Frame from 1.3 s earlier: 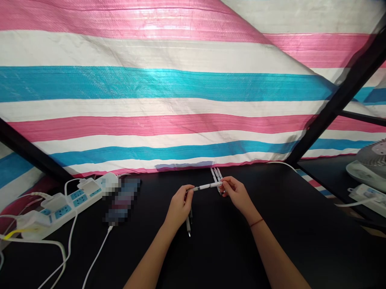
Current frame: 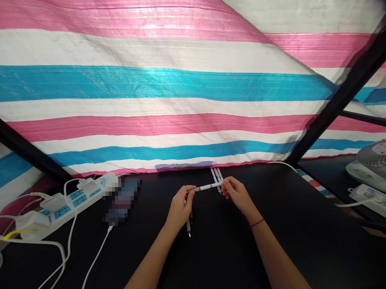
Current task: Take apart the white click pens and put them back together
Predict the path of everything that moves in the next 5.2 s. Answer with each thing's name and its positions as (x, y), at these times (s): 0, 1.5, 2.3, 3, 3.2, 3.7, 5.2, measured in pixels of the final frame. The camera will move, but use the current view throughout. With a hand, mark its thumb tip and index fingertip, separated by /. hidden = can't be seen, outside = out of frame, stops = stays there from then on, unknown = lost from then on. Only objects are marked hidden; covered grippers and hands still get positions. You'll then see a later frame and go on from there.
white click pen: (207, 187) (215, 193) (215, 196) (215, 200) (215, 200) (217, 201) (211, 195)
left hand: (193, 191)/(196, 188) (212, 205)/(213, 204) (215, 208)/(217, 201) (216, 211)/(218, 204) (217, 211)/(219, 205) (217, 211)/(219, 206) (213, 203)/(213, 199)
right hand: (224, 181)/(223, 187) (222, 181)/(223, 173) (215, 189)/(216, 178) (215, 190)/(215, 180) (215, 190)/(215, 179) (216, 190)/(216, 179) (219, 185)/(219, 173)

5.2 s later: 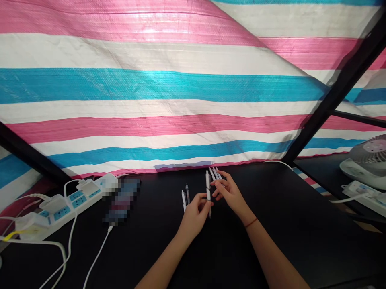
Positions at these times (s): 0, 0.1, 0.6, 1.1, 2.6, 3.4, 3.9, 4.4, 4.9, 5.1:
white click pen: (209, 193) (203, 190) (222, 176) (223, 178) stops
dark translucent click pen: (188, 197) (188, 197) (190, 204) (195, 194) (204, 185) (205, 186) (203, 178) stops
left hand: (211, 202)/(211, 197) (208, 198)/(207, 195) (190, 193)/(190, 197) (193, 198)/(192, 201) (190, 189)/(193, 189) (190, 188)/(193, 190) (180, 184)/(184, 183) (180, 183)/(179, 179) (182, 183)/(181, 180) (182, 183)/(182, 181)
right hand: (217, 183)/(217, 172) (215, 185)/(213, 182) (223, 184)/(224, 189) (221, 182)/(220, 183) (220, 180)/(220, 181) (221, 178)/(221, 183) (228, 176)/(228, 176) stops

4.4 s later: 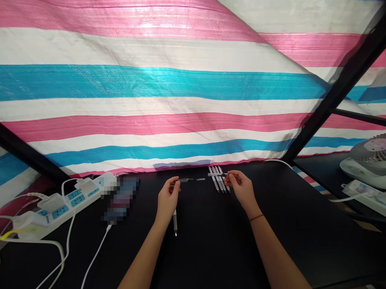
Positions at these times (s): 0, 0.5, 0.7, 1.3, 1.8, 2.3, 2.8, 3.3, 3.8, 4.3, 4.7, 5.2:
dark translucent click pen: (203, 178) (203, 178) (203, 177) (204, 180) (204, 182) (202, 181) (203, 184) (203, 182) (209, 188) (214, 196) (213, 200) (213, 200)
left hand: (179, 182)/(178, 178) (180, 182)/(180, 179) (181, 183)/(181, 180) (184, 184)/(184, 181) (189, 187)/(190, 186) (187, 186)/(187, 183) (187, 185)/(187, 183) (188, 185)/(188, 185) (195, 192)/(196, 194) (215, 212)/(215, 200) (215, 209)/(217, 203) (217, 211)/(217, 205)
right hand: (229, 174)/(228, 174) (228, 175)/(226, 174) (229, 174)/(227, 174) (227, 175)/(225, 175) (225, 176)/(223, 175) (223, 177)/(220, 178) (222, 178)/(221, 184) (218, 184)/(216, 177) (222, 175)/(224, 187) (215, 187)/(215, 175) (212, 188)/(213, 178) (211, 189)/(212, 179)

